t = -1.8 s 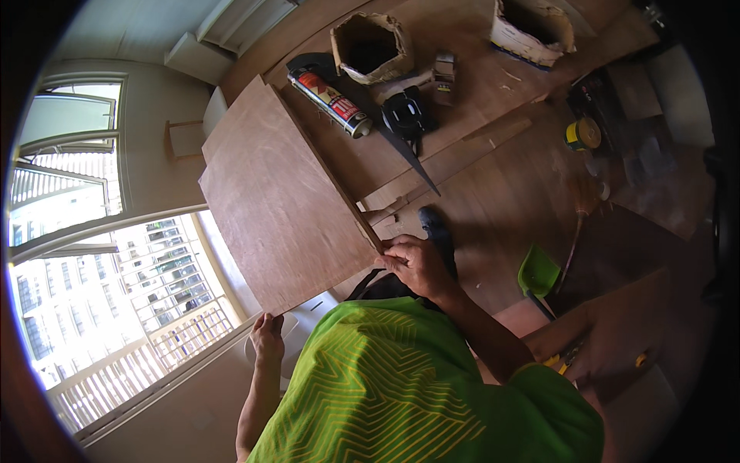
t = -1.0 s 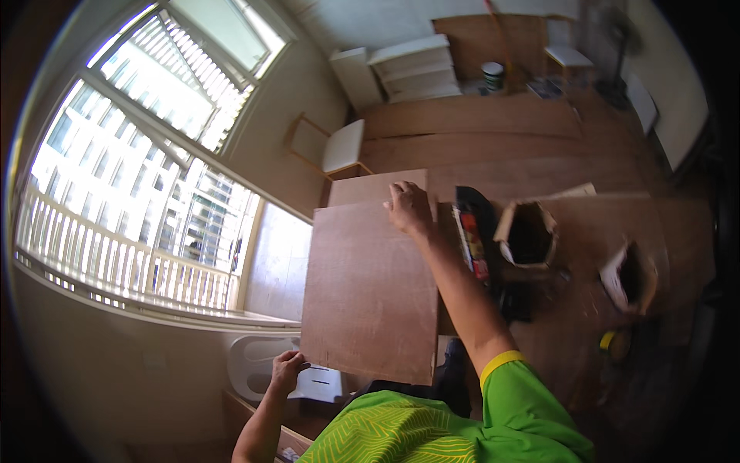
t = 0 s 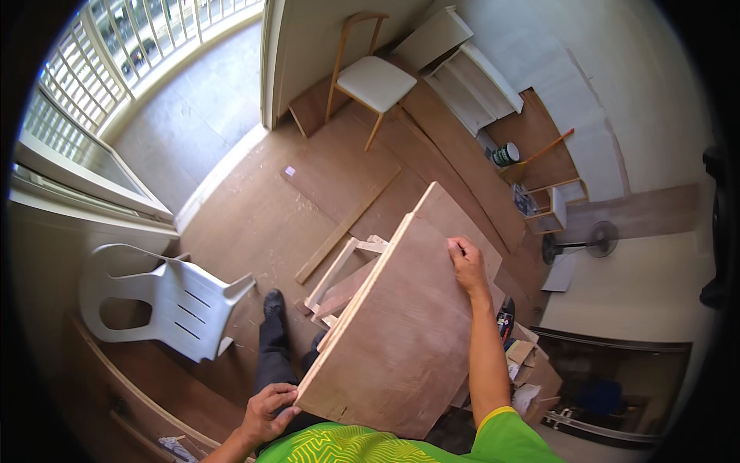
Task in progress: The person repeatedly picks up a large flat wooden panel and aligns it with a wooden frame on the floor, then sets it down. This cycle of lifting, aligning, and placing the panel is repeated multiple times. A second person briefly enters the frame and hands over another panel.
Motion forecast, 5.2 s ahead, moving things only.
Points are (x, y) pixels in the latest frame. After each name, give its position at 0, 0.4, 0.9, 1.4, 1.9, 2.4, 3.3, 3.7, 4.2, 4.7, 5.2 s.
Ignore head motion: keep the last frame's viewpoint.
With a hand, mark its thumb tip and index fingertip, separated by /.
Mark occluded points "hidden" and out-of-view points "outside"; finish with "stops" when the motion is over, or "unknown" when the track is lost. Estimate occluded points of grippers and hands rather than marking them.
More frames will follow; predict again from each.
large rectangular plywood panel: (399, 332) (395, 336) (394, 340) (398, 341) (398, 339) (404, 335) (401, 336) (411, 347) (412, 356) (411, 348) (407, 335)
left hand: (299, 409)/(297, 397) (304, 419)/(305, 402) (309, 407)/(309, 390) (322, 405)/(306, 385) (311, 397)/(304, 384) (279, 382)/(284, 377) (275, 377)/(273, 363) (270, 381)/(275, 371) (261, 357)/(261, 356) (256, 359)/(253, 353) (252, 363)/(251, 359)
right hand: (450, 243)/(449, 245) (446, 237)/(447, 238) (450, 228)/(452, 235) (453, 213)/(455, 216) (447, 210)/(449, 207) (491, 263)/(497, 253) (414, 416)/(416, 404) (415, 428)/(413, 415) (411, 425)/(411, 411) (402, 421)/(408, 413) (441, 370)/(451, 361)

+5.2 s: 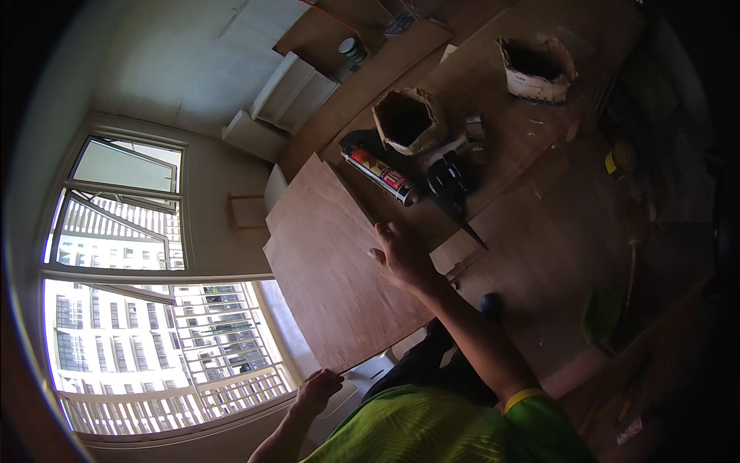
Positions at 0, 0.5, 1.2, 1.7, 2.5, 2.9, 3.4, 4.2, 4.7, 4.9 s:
large rectangular plywood panel: (341, 272) (338, 270) (340, 269) (337, 278) (353, 268) (364, 259) (366, 256) (422, 266) (366, 263) (358, 268)
left hand: (326, 375)/(332, 374) (332, 372)/(339, 371) (294, 313)/(301, 315) (295, 322)/(299, 323) (309, 305)/(314, 308) (316, 289)/(320, 294) (312, 285)/(314, 293) (296, 316)/(307, 308) (305, 237)/(310, 231) (304, 239)/(309, 236)
right hand: (375, 253)/(381, 231) (382, 242)/(390, 232) (383, 253)/(389, 236) (381, 263)/(388, 242) (420, 233)/(427, 218) (431, 203)/(434, 190) (429, 195)/(434, 180) (450, 236)/(462, 217) (455, 252)/(467, 234) (448, 259)/(459, 240)

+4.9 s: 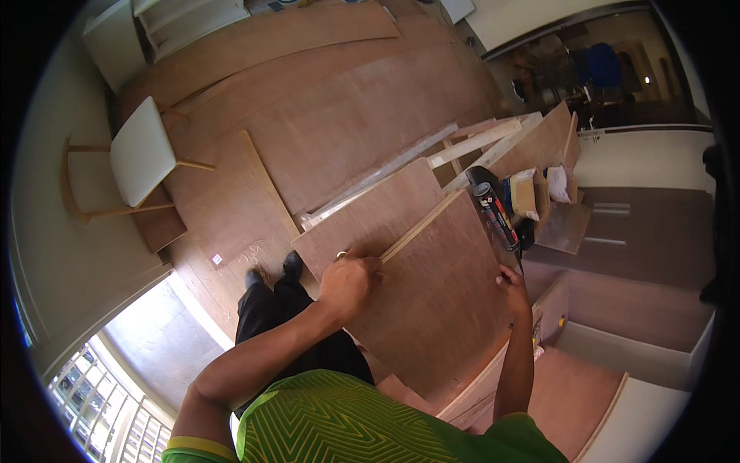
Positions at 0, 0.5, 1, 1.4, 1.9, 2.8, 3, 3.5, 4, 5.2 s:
large rectangular plywood panel: (437, 299) (439, 295) (437, 297) (439, 292) (435, 293) (438, 294) (437, 295) (435, 293) (427, 295) (424, 292)
left hand: (379, 277)/(375, 271) (374, 283)/(373, 278) (377, 274)/(378, 261) (376, 269)/(379, 255) (377, 258)/(379, 256) (369, 265)/(369, 266) (370, 266)/(371, 266) (362, 268)/(368, 263) (331, 240)/(340, 230) (333, 267)/(333, 247)
right hand: (496, 279)/(495, 266) (494, 289)/(499, 275) (485, 345)/(479, 345) (486, 339)/(481, 337) (487, 334)/(483, 332) (488, 339)/(485, 334) (488, 340)/(486, 337) (481, 341)/(480, 336) (475, 324)/(477, 313) (483, 331)/(487, 321)

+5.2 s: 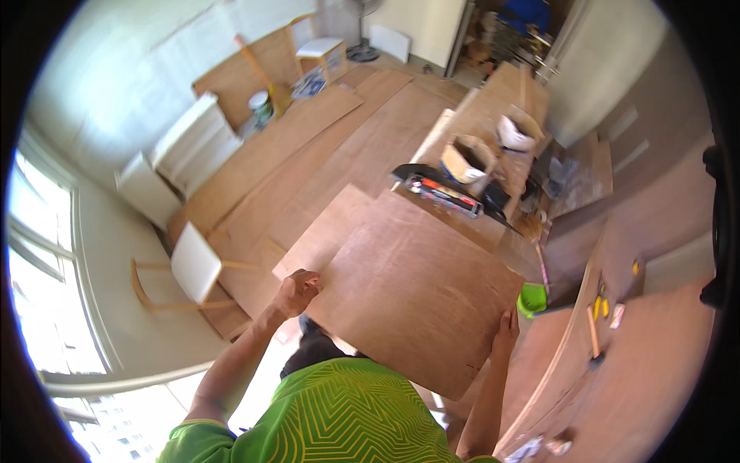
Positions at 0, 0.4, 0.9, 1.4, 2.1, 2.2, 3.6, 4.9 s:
large rectangular plywood panel: (410, 289) (430, 292) (444, 290) (446, 286) (445, 292) (445, 297) (416, 282) (397, 292)
left hand: (317, 287)/(317, 274) (319, 315)/(320, 308) (326, 318)/(322, 307) (333, 318)/(335, 318) (338, 323)/(339, 323) (339, 327)/(341, 326) (326, 293)/(332, 297) (274, 307)/(268, 303)
right hand: (508, 311)/(513, 301) (523, 311)/(522, 299) (529, 314)/(524, 304) (527, 315)/(524, 302) (527, 316)/(521, 305) (528, 317)/(521, 307) (459, 384)/(470, 376) (470, 332)/(463, 333)

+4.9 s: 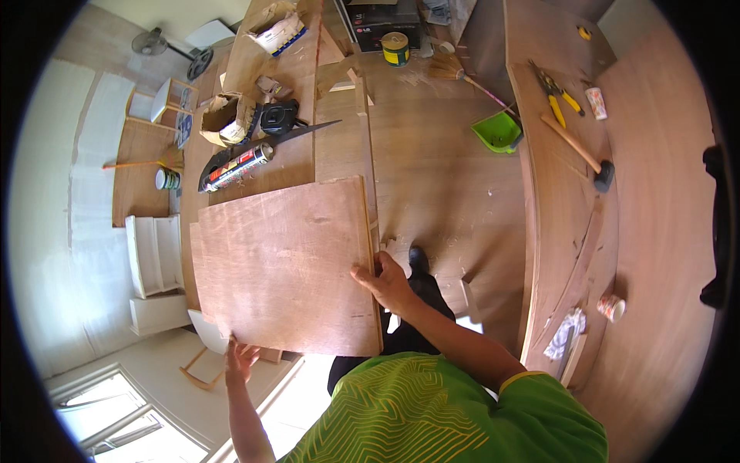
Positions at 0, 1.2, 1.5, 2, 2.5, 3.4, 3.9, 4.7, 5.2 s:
large rectangular plywood panel: (287, 266) (286, 269) (283, 269) (279, 266) (272, 270) (292, 272) stops
left hand: (231, 339)/(236, 334) (273, 309)/(244, 295) (278, 308)/(249, 294) (284, 317)/(250, 301) (285, 322)/(251, 307) (286, 310)/(250, 299) (411, 366)/(414, 370) (487, 270)/(480, 279) (476, 300)/(477, 298)
right hand: (352, 271)/(363, 266) (346, 190)/(348, 184) (348, 190)/(349, 181) (284, 209)/(287, 202) (247, 215)/(239, 207) (301, 262)/(263, 261) (283, 239)/(245, 248) (270, 249)/(235, 252) (289, 299)/(255, 301)

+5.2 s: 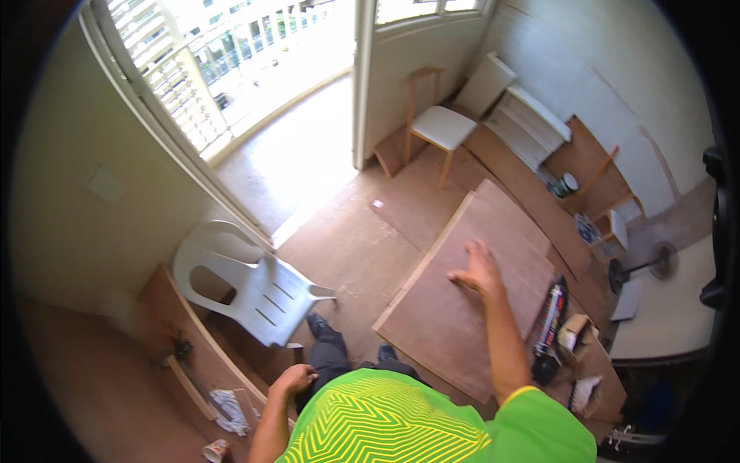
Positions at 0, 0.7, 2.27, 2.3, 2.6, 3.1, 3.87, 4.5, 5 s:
left hand: (316, 377)/(314, 376) (267, 328)/(267, 327) (287, 341)/(286, 342) (283, 341)/(283, 342) (269, 359)/(264, 358) (266, 328)/(265, 326) (329, 282)/(330, 282) (380, 304)/(384, 296) (369, 344)/(378, 321)
right hand: (452, 278)/(470, 245) (406, 178)/(406, 181) (105, 159)/(94, 215) (94, 178)/(87, 235) (60, 199)/(66, 199) (288, 352)/(286, 333) (359, 387)/(356, 387) (364, 400)/(363, 400) (352, 420)/(350, 421)

